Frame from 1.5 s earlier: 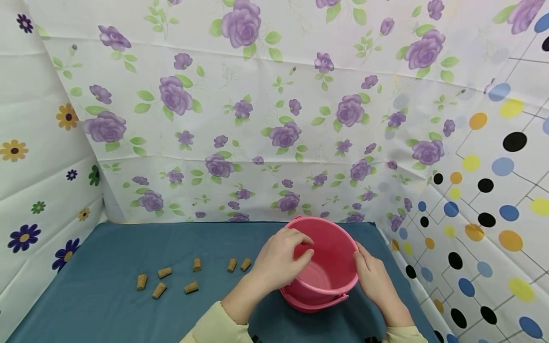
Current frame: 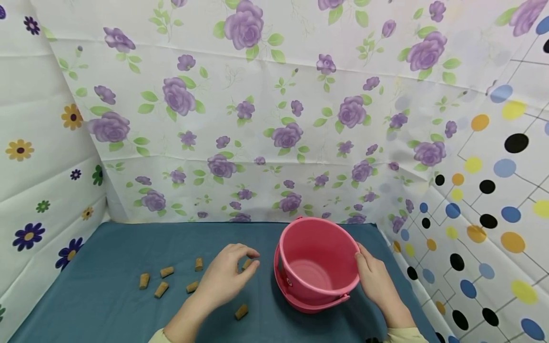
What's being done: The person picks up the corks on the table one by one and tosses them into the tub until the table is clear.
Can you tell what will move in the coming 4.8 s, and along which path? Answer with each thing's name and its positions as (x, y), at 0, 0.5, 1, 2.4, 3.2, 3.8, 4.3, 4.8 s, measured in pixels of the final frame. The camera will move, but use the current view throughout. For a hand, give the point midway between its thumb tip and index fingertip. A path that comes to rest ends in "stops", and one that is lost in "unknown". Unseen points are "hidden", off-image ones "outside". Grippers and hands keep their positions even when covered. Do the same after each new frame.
left hand: (259, 259) (242, 279) (240, 297) (241, 310) stops

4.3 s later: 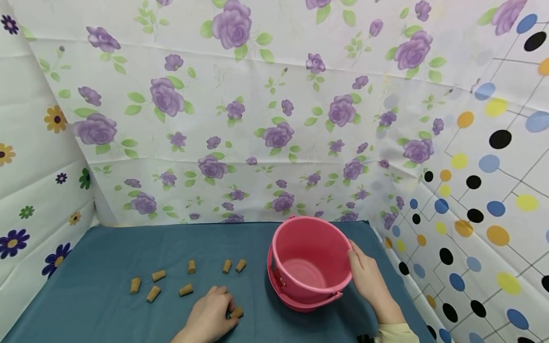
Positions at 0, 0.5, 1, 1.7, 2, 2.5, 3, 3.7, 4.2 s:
brown cork: (237, 313) (236, 309) (236, 302) (238, 296) (239, 294) (240, 293) (240, 291) (246, 289) (247, 279)
left hand: (234, 315) (234, 310) (235, 304) (237, 298) (238, 295) (239, 295) (239, 294) (245, 291) (247, 282)

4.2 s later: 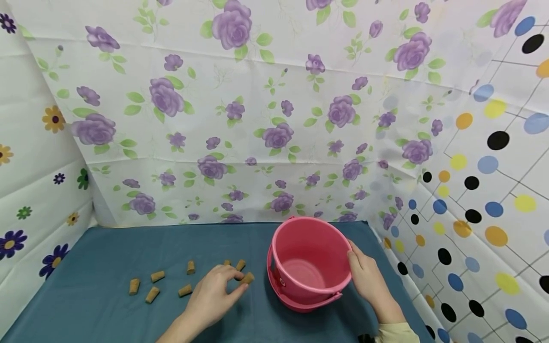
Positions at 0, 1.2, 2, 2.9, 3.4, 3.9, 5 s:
brown cork: (247, 279) (267, 256) (282, 252) (290, 250) (296, 249) (304, 249) hidden
left hand: (247, 283) (265, 259) (279, 255) (286, 252) (292, 251) (300, 251) (305, 252)

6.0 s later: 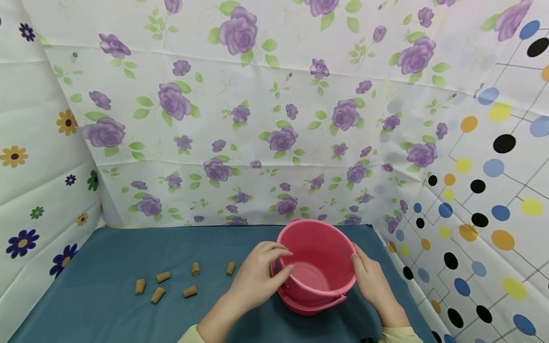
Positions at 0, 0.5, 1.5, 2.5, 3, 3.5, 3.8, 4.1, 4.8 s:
left hand: (291, 260) (274, 263) (204, 288) (157, 296) (156, 299) (157, 301) (158, 302) (158, 301) (156, 298)

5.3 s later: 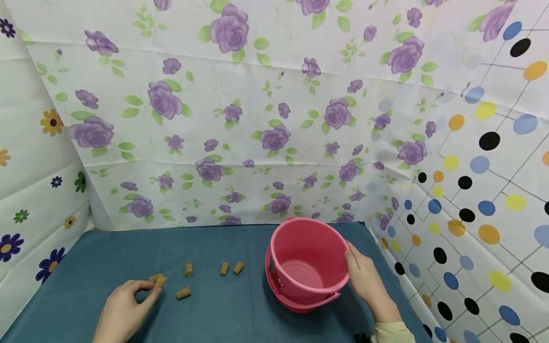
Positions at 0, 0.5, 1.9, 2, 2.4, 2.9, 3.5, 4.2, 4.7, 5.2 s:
brown cork: (160, 282) (172, 277) (188, 268) (190, 268) (199, 264) (217, 257) (235, 253) (254, 253) (268, 255) (279, 253)
left hand: (160, 286) (172, 279) (187, 271) (190, 269) (198, 266) (215, 258) (233, 253) (252, 254) (265, 253) (275, 252)

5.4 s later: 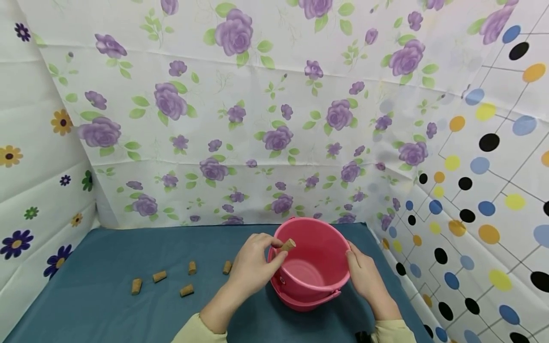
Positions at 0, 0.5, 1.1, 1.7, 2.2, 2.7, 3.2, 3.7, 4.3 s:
brown cork: (288, 246) (302, 247) (312, 253) (300, 273) stops
left hand: (283, 248) (295, 247) (303, 250) (306, 248) (303, 247) (297, 246) (277, 251) (238, 265) (197, 282)

